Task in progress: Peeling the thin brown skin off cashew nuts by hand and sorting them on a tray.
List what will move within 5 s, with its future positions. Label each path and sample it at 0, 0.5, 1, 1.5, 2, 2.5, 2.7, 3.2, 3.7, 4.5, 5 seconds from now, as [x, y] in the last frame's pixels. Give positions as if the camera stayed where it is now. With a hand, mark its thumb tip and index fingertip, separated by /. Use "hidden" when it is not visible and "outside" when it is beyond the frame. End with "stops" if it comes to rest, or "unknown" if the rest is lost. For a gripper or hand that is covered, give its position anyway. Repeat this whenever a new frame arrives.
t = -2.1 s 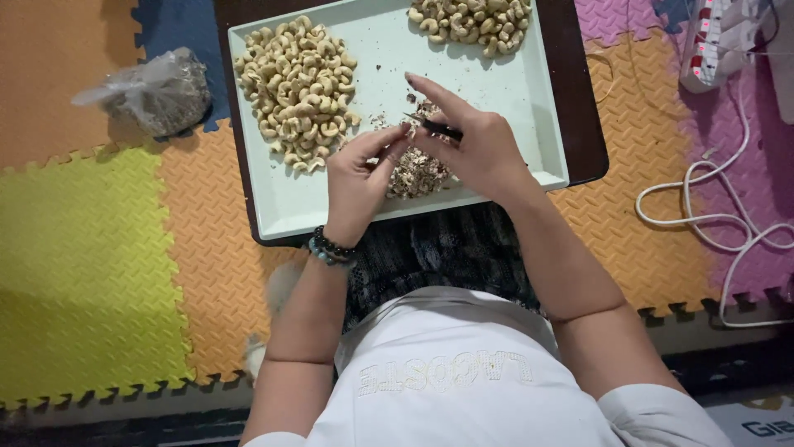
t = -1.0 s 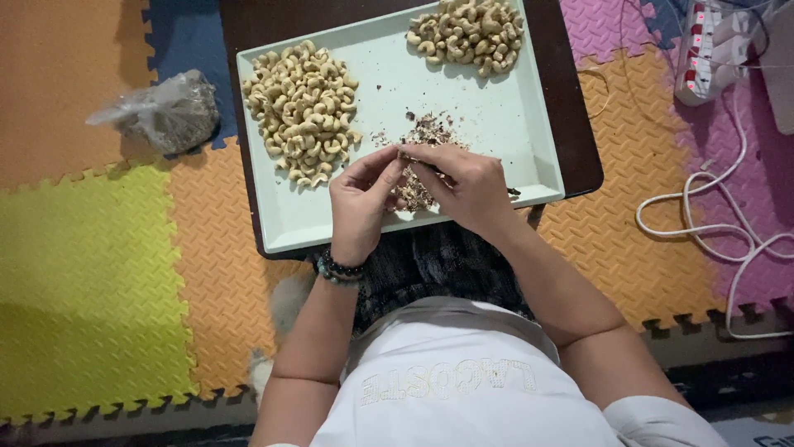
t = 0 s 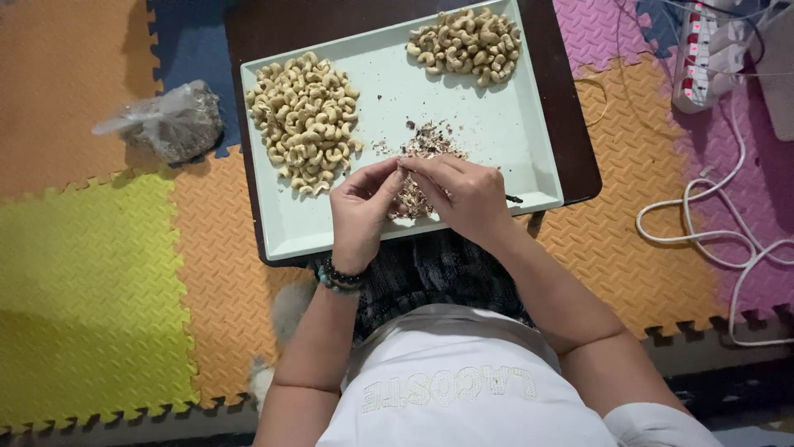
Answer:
small black-handled knife: [447, 190] [447, 188] [449, 189] [450, 186] [450, 183] [453, 183] [461, 173] [497, 120] [514, 68] [450, 163] [448, 191]
cashew nut: hidden hidden hidden hidden hidden hidden hidden hidden [498, 74] [395, 168] [400, 173]
left hand: [401, 176]/[395, 164] [399, 174]/[397, 163] [403, 175]/[400, 164] [401, 176]/[398, 164] [402, 178]/[402, 167] [407, 179]/[403, 167] [407, 178]/[405, 166] [323, 141]/[321, 136] [364, 151]/[361, 139] [398, 177]/[388, 145] [405, 186]/[395, 156]
right hand: [415, 175]/[404, 166] [416, 173]/[405, 164] [414, 176]/[404, 164] [418, 174]/[409, 163] [416, 175]/[407, 167] [422, 174]/[410, 163] [435, 162]/[421, 145] [483, 130]/[474, 108] [501, 82]/[491, 22] [423, 164]/[407, 126] [414, 188]/[401, 160]

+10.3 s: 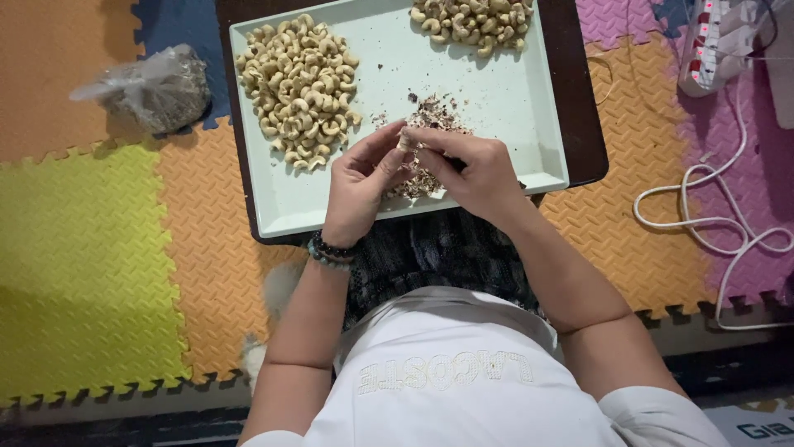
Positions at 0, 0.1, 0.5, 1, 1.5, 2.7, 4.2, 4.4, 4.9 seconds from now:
small black-handled knife: [454, 163] [454, 163] [454, 167] [455, 165] [454, 163] [453, 165] [450, 165] [465, 152] [539, 47]
cashew nut: [404, 143] [405, 143] [402, 148] [403, 143] [407, 147] [405, 146] [401, 139] [388, 129] hidden
left hand: [402, 151]/[398, 123] [401, 150]/[399, 125] [398, 154]/[400, 134] [399, 149]/[402, 124] [402, 153]/[403, 128] [400, 153]/[402, 130] [397, 147]/[399, 138] [390, 139]/[385, 127] [342, 118]/[330, 95]
right hand: [421, 154]/[409, 135] [419, 154]/[408, 134] [419, 152]/[406, 141] [421, 156]/[408, 137] [422, 147]/[407, 136] [421, 146]/[410, 133] [422, 152]/[405, 137] [437, 139]/[418, 121] [519, 42]/outside

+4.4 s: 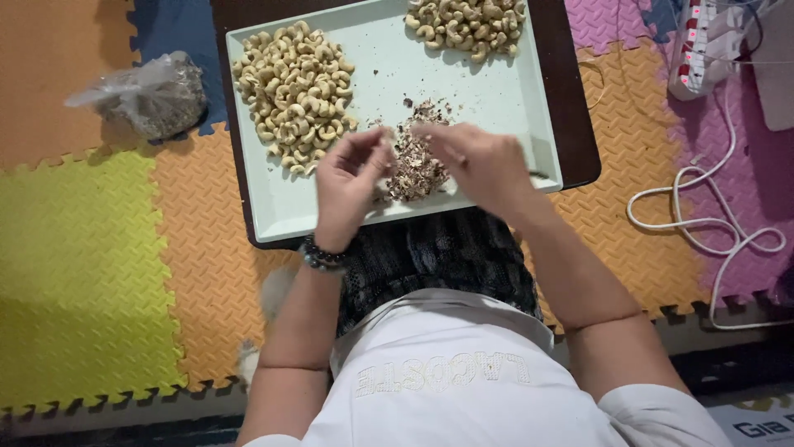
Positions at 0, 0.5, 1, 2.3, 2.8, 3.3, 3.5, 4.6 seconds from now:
small black-handled knife: [462, 156] [533, 54] [447, 143] [448, 167] [459, 157] [449, 163] stops
cashew nut: hidden [507, 50] [404, 142] [404, 147] [405, 147] [396, 136] [395, 138] [401, 141]
left hand: [388, 144]/[383, 132] [341, 123]/[329, 101] [402, 141]/[405, 131] [398, 156]/[402, 144] [399, 152]/[405, 141] [396, 151]/[394, 126] [395, 153]/[393, 128] [400, 151]/[401, 131]
right hand: [434, 144]/[416, 126] [513, 49]/[501, 3] [408, 147]/[410, 96] [414, 153]/[400, 128] [421, 143]/[400, 129] [416, 154]/[404, 133] [414, 149]/[403, 130] [417, 150]/[405, 139]

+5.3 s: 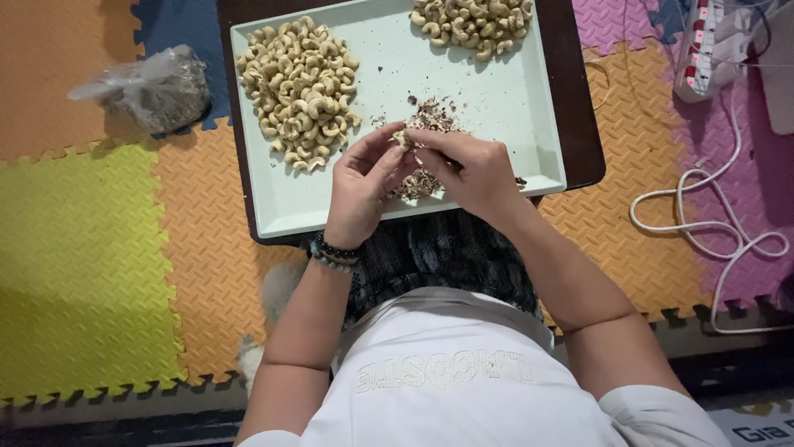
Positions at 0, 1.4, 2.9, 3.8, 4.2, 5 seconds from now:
left hand: [399, 148]/[397, 126] [403, 150]/[402, 125] [397, 150]/[398, 139] [397, 151]/[400, 140] [396, 153]/[400, 147] [392, 149]/[393, 135]

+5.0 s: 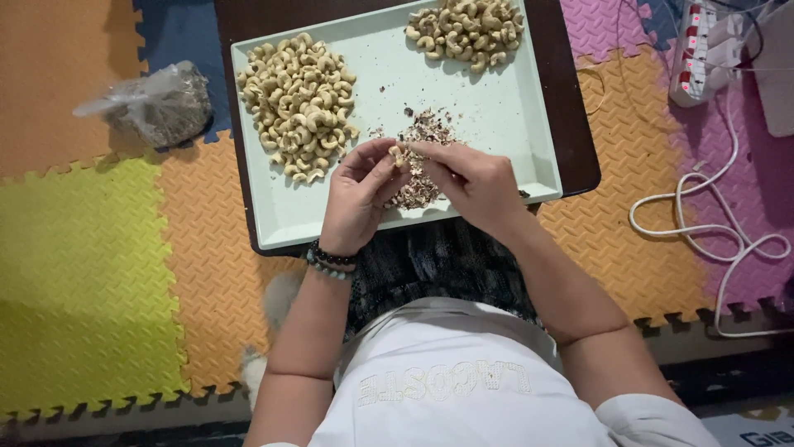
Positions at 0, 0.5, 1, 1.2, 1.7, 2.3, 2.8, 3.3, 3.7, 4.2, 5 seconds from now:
small black-handled knife: [457, 175] [448, 179] [454, 169] [452, 175] [452, 175] [449, 178] [454, 177] [455, 171] [509, 104] [530, 49] [460, 167]
cashew nut: [397, 154] [398, 159] [400, 164] [399, 160] [399, 161] [398, 163] [401, 165] [399, 148] [351, 126] hidden hidden
cashew nut: hidden hidden hidden hidden hidden hidden hidden hidden hidden [506, 59] [409, 146]
left hand: [391, 157]/[392, 144] [393, 159]/[391, 146] [394, 162]/[396, 151] [393, 160]/[396, 148] [393, 159]/[394, 147] [391, 159]/[395, 148] [394, 160]/[396, 148] [390, 154]/[394, 147] [346, 136]/[344, 127] [344, 116]/[340, 104] [413, 150]/[411, 130]
right hand: [426, 159]/[409, 145] [414, 169]/[401, 153] [418, 158]/[400, 146] [417, 161]/[403, 150] [417, 164]/[402, 155] [412, 165]/[400, 151] [418, 163]/[404, 154] [421, 157]/[409, 141] [494, 102]/[481, 60] [502, 57]/outside [426, 150]/[420, 107]

